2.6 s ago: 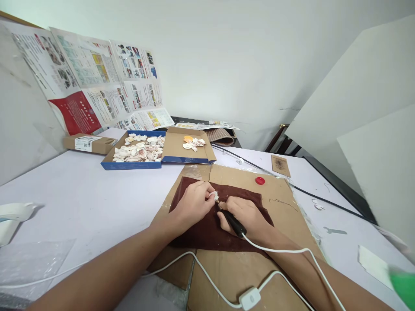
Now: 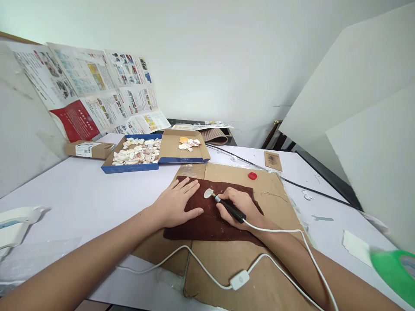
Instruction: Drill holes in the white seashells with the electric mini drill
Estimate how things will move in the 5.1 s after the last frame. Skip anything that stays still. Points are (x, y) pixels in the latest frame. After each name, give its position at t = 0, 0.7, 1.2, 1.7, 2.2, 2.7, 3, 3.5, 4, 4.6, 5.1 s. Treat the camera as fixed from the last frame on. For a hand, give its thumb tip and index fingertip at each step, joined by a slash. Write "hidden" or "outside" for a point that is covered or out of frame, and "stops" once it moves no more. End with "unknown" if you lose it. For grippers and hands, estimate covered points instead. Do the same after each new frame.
black electric mini drill: (231, 210) (234, 208) (250, 190) (245, 196) (233, 213) (255, 218) (261, 223) (258, 222) (251, 220) (244, 217) (245, 216)
white seashell: (208, 194) (209, 195) (219, 192) (215, 188) (209, 190) (210, 190) (212, 194) (213, 193) (209, 193) (208, 194) (192, 193)
left hand: (203, 210)/(200, 185) (206, 199)/(213, 187) (206, 202)/(212, 186) (211, 195)/(206, 197) (208, 189)/(201, 201) (205, 192)/(203, 195) (204, 199)/(210, 203) (208, 198)/(209, 201) (206, 193)/(205, 195) (201, 191)/(202, 196) (200, 190)/(204, 193)
right hand: (220, 203)/(221, 205) (223, 204)/(220, 202) (232, 186)/(234, 188) (228, 184)/(227, 187) (216, 204)/(212, 197) (238, 207)/(234, 198) (245, 214)/(239, 203) (239, 214)/(235, 204) (233, 211)/(230, 205) (228, 211)/(225, 199) (227, 209)/(224, 199)

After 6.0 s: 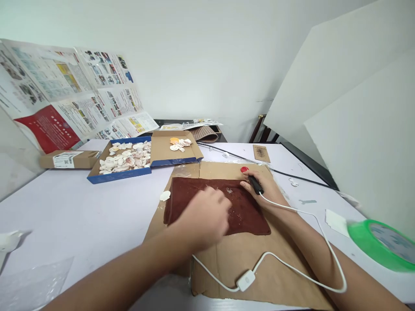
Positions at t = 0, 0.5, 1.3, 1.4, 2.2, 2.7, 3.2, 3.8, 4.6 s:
black electric mini drill: (255, 184) (256, 178) (254, 210) (249, 217) (262, 189) (268, 194) (265, 196) (252, 209) (250, 208)
dark brown cloth: (217, 203) (214, 206) (209, 204) (210, 204) (242, 204) (243, 206) (243, 206) (223, 209) (222, 210)
left hand: (222, 215)/(220, 213) (189, 184)/(188, 182) (187, 172)/(181, 176) (195, 168)/(188, 174) (241, 222)/(236, 209) (230, 218)/(236, 217) (233, 193)/(222, 200) (206, 203)/(194, 207) (210, 230)/(207, 201)
right hand: (241, 181)/(242, 174) (247, 174)/(245, 168) (240, 207)/(230, 197) (237, 213)/(228, 208) (250, 191)/(250, 181) (254, 192)/(256, 189) (252, 195)/(251, 192) (241, 214)/(234, 201) (238, 215)/(231, 199)

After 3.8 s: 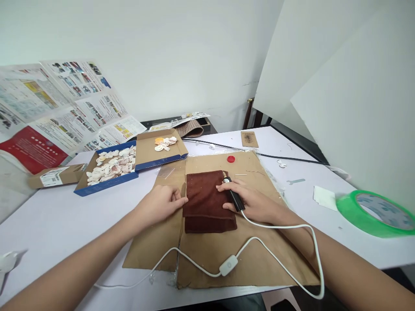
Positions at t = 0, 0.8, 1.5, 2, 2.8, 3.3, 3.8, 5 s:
black electric mini drill: (235, 197) (233, 197) (233, 167) (219, 178) (223, 180) stops
left hand: (189, 198)/(179, 204) (196, 224)/(193, 196) (209, 254)/(208, 261) (208, 254)/(212, 255) (207, 255)/(214, 258) (207, 256)/(215, 255) stops
right hand: (224, 204)/(217, 192) (221, 206)/(214, 191) (227, 159)/(214, 163) (214, 173)/(204, 176) stops

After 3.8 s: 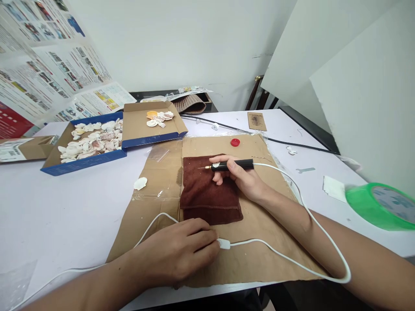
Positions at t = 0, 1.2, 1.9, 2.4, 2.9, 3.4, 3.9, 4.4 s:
black electric mini drill: (233, 165) (232, 165) (238, 167) (243, 162) (246, 172) (248, 174) (245, 173) (240, 181)
white seashell: (140, 183) (140, 183) (140, 183) (144, 178) (148, 173) (153, 166) (198, 178) (199, 176)
left hand: (211, 252)/(221, 247) (213, 253)/(220, 248) (179, 197)/(182, 187) (145, 178)/(147, 184) (135, 188)/(141, 181) (154, 171)/(160, 162) (205, 173)/(201, 174) (202, 173)/(201, 170)
right hand: (228, 158)/(209, 162) (226, 158)/(210, 161) (215, 168)/(213, 161) (215, 164)/(227, 162) (220, 173)/(229, 172) (220, 172)/(231, 172) (218, 165)/(226, 164) (214, 180)/(222, 178)

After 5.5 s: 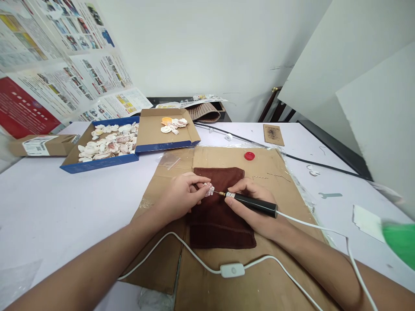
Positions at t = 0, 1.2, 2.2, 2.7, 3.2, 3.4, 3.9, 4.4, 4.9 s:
black electric mini drill: (252, 203) (253, 203) (251, 202) (266, 194) (259, 202) (259, 202) (254, 200) (262, 201) (266, 200)
left hand: (210, 186)/(210, 185) (210, 186)/(211, 184) (210, 186)/(211, 185) (206, 193)/(216, 198) (207, 195)/(215, 187) (206, 193)/(214, 184) (199, 186)/(212, 182) (206, 181)/(212, 174) (211, 184)/(215, 176)
right hand: (225, 197)/(230, 196) (226, 196)/(232, 196) (225, 196)/(233, 196) (235, 184)/(240, 184) (228, 195)/(236, 194) (228, 194)/(235, 192) (225, 195)/(228, 188) (230, 190)/(231, 183) (234, 186)/(242, 181)

